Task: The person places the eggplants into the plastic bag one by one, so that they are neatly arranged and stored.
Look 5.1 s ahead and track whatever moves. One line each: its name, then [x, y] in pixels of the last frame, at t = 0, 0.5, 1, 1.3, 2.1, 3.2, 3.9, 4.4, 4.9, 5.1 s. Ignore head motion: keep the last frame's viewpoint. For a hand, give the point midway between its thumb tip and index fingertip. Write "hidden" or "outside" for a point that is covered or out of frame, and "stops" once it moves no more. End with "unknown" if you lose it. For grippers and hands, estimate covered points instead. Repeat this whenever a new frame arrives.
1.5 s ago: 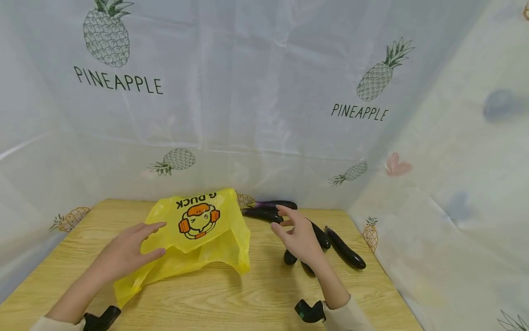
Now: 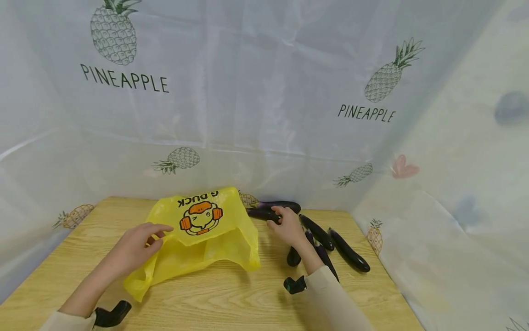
dark purple eggplant: [264, 214] [264, 213] [264, 214] [263, 215] [267, 215] [259, 206] [223, 228] [218, 227] stops
left hand: [166, 240] [161, 227] [163, 218] [163, 213] [169, 211] [176, 209] [180, 208] [183, 209] stops
right hand: [270, 217] [270, 214] [269, 217] [271, 219] [273, 220] [269, 219] [230, 237] [222, 234] stops

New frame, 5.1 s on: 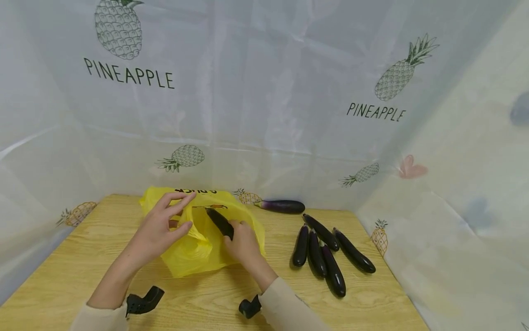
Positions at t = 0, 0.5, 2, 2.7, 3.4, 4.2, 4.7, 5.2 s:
yellow plastic bag with duck print: [202, 232] [204, 230] [222, 229] stops
dark purple eggplant: [222, 223] [227, 227] [241, 222] stops
left hand: [192, 210] [192, 210] [207, 219] stops
right hand: [226, 231] [234, 235] [247, 230] [247, 236] [329, 224] [366, 254] [365, 256] [363, 262]

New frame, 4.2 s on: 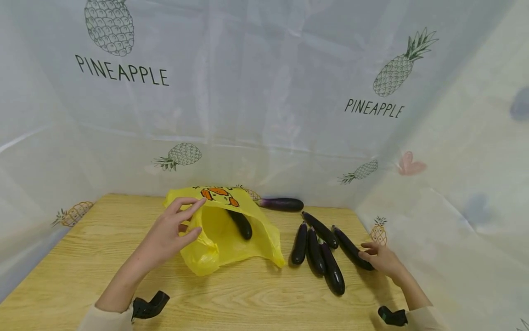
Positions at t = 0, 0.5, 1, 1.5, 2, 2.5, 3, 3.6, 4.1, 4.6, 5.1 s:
dark purple eggplant: [353, 249] [353, 250] [349, 250] [347, 248] [345, 250] [343, 251] [335, 228] [281, 235] [253, 241] [235, 235] [235, 227]
right hand: [365, 252] [363, 254] [362, 260] [359, 259] [357, 263] [358, 264] [350, 245] [297, 248] [266, 253] [244, 245] [240, 237]

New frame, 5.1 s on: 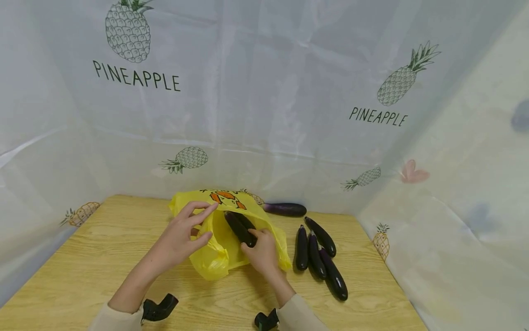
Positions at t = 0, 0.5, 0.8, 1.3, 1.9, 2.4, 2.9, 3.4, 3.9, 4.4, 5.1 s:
right hand: [245, 240] [245, 243] [246, 242] [245, 236] [247, 235] [247, 240] [261, 244] [325, 231] [333, 237] [330, 242] [332, 245]

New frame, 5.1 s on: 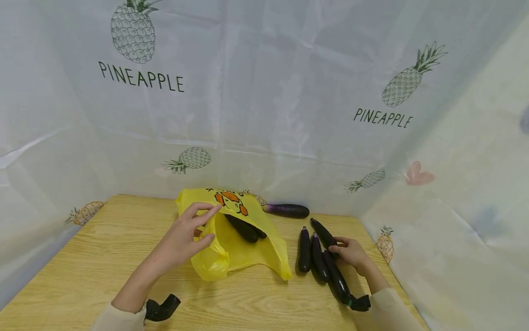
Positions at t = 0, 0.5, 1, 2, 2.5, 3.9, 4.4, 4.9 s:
dark purple eggplant: [325, 236] [327, 229] [295, 238] [257, 261] [245, 251] [239, 231] stops
right hand: [335, 247] [336, 240] [306, 249] [267, 273] [250, 262] [241, 241] stops

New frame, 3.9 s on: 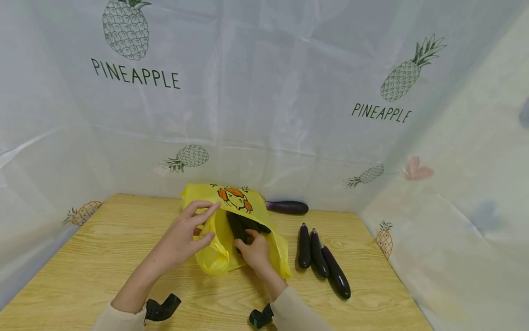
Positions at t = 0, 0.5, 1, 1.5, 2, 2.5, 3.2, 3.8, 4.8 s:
right hand: [240, 239] [240, 238] [240, 238] [241, 242] [246, 244] [274, 236] [329, 246] [343, 264] [341, 281]

